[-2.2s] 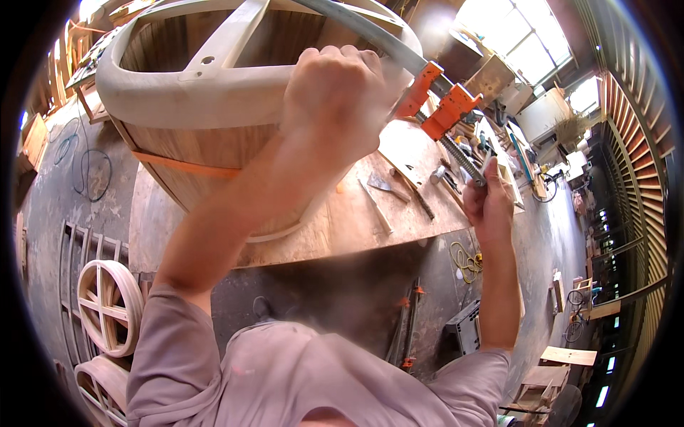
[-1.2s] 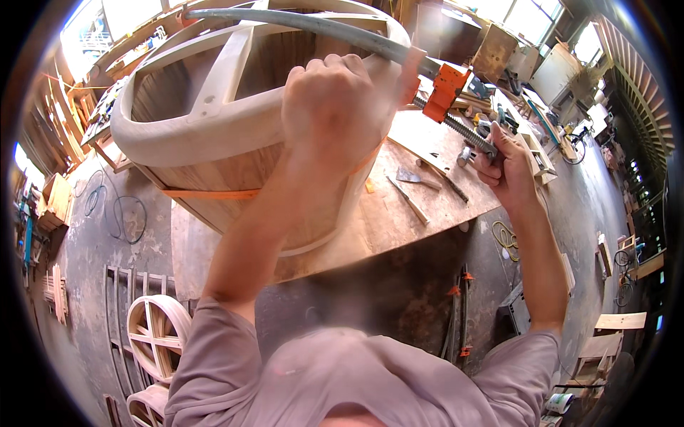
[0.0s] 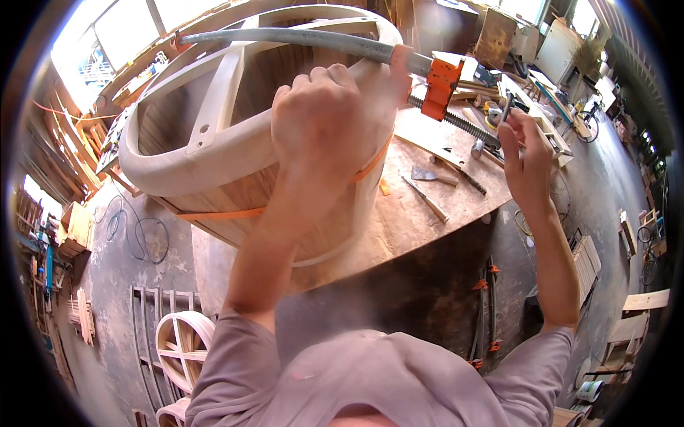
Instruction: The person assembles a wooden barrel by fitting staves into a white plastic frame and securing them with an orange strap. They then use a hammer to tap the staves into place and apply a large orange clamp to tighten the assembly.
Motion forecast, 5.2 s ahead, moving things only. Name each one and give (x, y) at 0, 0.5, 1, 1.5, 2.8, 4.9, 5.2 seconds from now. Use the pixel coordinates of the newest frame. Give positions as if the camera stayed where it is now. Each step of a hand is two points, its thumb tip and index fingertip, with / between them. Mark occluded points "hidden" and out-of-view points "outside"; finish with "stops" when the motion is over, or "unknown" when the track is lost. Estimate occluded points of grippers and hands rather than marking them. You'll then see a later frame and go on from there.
orange pipe clamp: (395, 57) (395, 55) (395, 57) (397, 56) (407, 70) (433, 56) (433, 56)
wooden barrel with orange strap: (256, 165) (250, 163) (253, 164) (254, 159) (346, 144) (341, 180) hidden
left hand: (364, 117)/(338, 93) (361, 119)/(333, 90) (361, 119)/(334, 88) (360, 118)/(335, 89) (333, 123)/(304, 84) (311, 131)/(294, 89) unknown
right hand: (498, 125)/(507, 110) (495, 130)/(467, 143) (504, 105)/(482, 132) (485, 151)/(492, 144) (435, 185)/(437, 181) (400, 234)/(398, 233) (405, 244)/(404, 243)

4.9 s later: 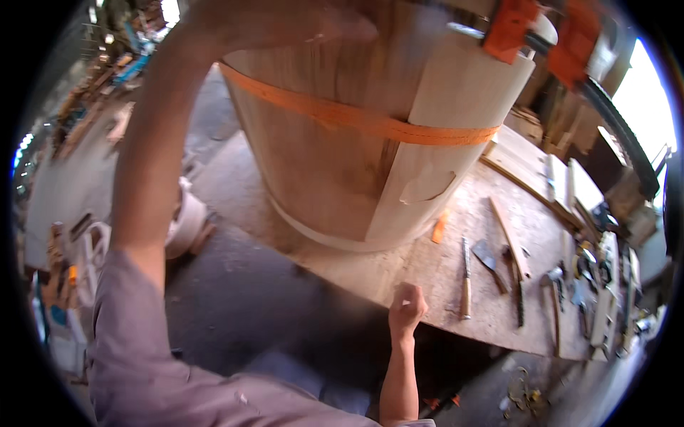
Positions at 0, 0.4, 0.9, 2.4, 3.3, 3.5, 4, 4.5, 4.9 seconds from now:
wooden barrel with orange strap: (369, 123) hidden hidden (344, 76) (358, 86) (391, 96) (454, 105) (463, 97) (443, 104)
right hand: (404, 290)/(404, 287) (398, 303)/(399, 302) (407, 265)/(415, 256) (534, 105)/(528, 109) (514, 89)/(512, 92) (494, 85)/(496, 88) (460, 99)/(478, 91) (464, 115)/(484, 103) (452, 124)/(468, 115)

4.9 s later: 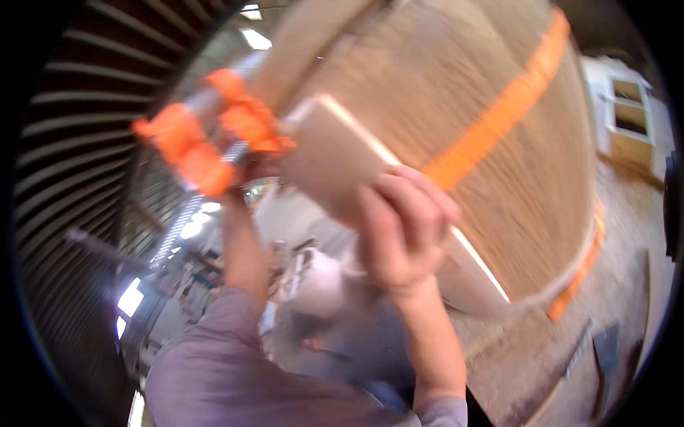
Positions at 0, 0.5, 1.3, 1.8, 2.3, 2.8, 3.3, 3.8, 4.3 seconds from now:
wooden barrel with orange strap: (438, 149) (461, 149) (389, 132) (287, 158) (284, 156) (347, 144) (317, 174) (323, 167) (344, 157)
left hand: (285, 164)/(266, 124) (304, 141)/(287, 112) (302, 156)/(273, 118) (297, 157)/(263, 130) (300, 154)/(264, 124) (286, 143)/(270, 122) (293, 172)/(283, 78) (251, 141)/(281, 83) (267, 157)/(294, 100)
right hand: (367, 201)/(369, 186) (603, 375)/(610, 374) unknown

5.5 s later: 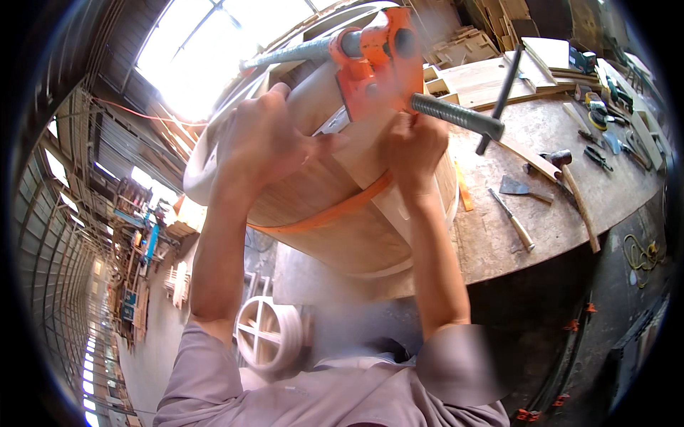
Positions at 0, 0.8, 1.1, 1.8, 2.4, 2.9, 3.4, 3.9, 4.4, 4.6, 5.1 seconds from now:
wooden barrel with orange strap: (326, 165) (337, 159) (364, 141) (355, 163) (305, 222) (331, 207) (318, 228) (323, 213) (283, 220) (282, 212) (280, 200)
wooden-handled mallet: (572, 187) (572, 187) (572, 187) (600, 107) (135, 23) (207, 117) (209, 106) (171, 113) outside hidden outside
left hand: (333, 144)/(289, 106) (328, 161)/(288, 128) (319, 151)/(291, 116) (362, 143)/(308, 113) (365, 102)/(336, 117) (355, 85)/(336, 97) (257, 116)/(283, 112) (269, 106)/(285, 90) (318, 133)/(264, 131) (330, 129)/(250, 115) (336, 136)/(253, 121)
right hand: (417, 108)/(423, 89) (400, 90)/(405, 72) (529, 112)/(526, 111) (608, 145)/(605, 140) outside (299, 69)/(315, 47) (299, 57)/(299, 41) (127, 105)/(148, 82) unknown

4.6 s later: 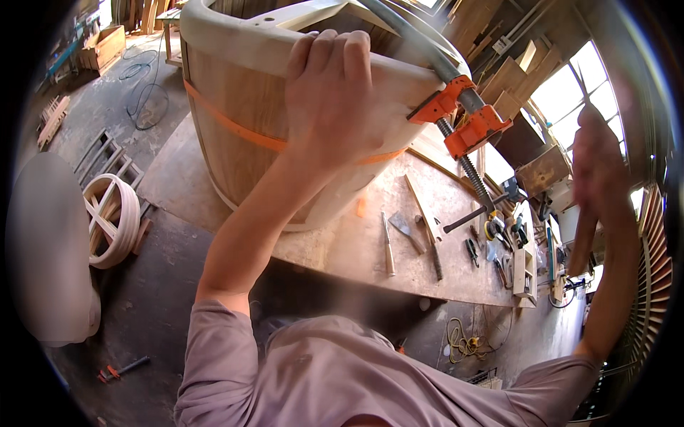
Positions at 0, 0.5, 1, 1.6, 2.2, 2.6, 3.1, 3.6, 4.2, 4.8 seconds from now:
orange pipe clamp: (457, 91) (457, 91) (457, 91) (457, 91) (457, 91) (457, 91) (457, 91) (457, 91) (457, 91) outside
wooden barrel with orange strap: (294, 112) (292, 105) (334, 100) (322, 98) (321, 93) (324, 100) (290, 109) (302, 113) (316, 101) (300, 99)
wooden-handled mallet: (586, 107) (502, 75) (560, 175) (460, 267) (459, 261) (459, 256) (458, 251) (458, 251) (458, 251) hidden
left hand: (383, 96)/(371, 40) (371, 100)/(356, 40) (390, 111)/(373, 52) (340, 144)/(303, 108) (377, 158)/(348, 145) (368, 178)/(323, 160) (193, 157)/(145, 133) (190, 136)/(183, 123) (163, 111)/(143, 105) (130, 76)/(129, 68)
right hand: (582, 119)/(575, 126) (530, 149)/(529, 147) (523, 213)/(516, 225) (448, 261)/(451, 261) (444, 43)/(428, 51) (451, 53)/(440, 62) (392, 67)/(399, 77) (448, 51)/(432, 61) (439, 64)/(438, 72) (351, 12)/(341, 6)

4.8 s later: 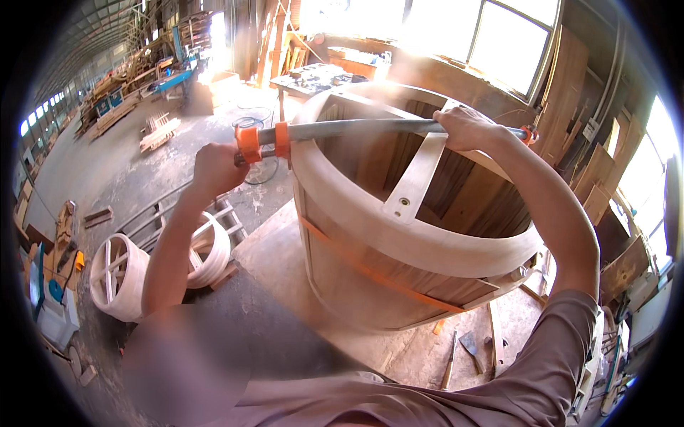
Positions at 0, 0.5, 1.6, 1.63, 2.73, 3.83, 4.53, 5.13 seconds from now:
orange pipe clamp: (331, 129) (349, 125) (307, 132) (301, 133) (399, 165) (512, 203) (553, 195) (556, 211)
left hand: (243, 164)/(242, 155) (210, 153)/(219, 155) (231, 176)/(224, 149) (229, 172)/(221, 149) (290, 290)/(294, 213) (537, 354)/(555, 321) (572, 343)/(584, 303) (519, 270)/(510, 231)
right hand: (454, 137)/(445, 127) (446, 135)/(435, 126) (447, 128)/(432, 121) (446, 127)/(433, 120) (485, 126)/(469, 122) (441, 119)/(430, 116) (581, 269)/(570, 217) (574, 271)/(572, 219)

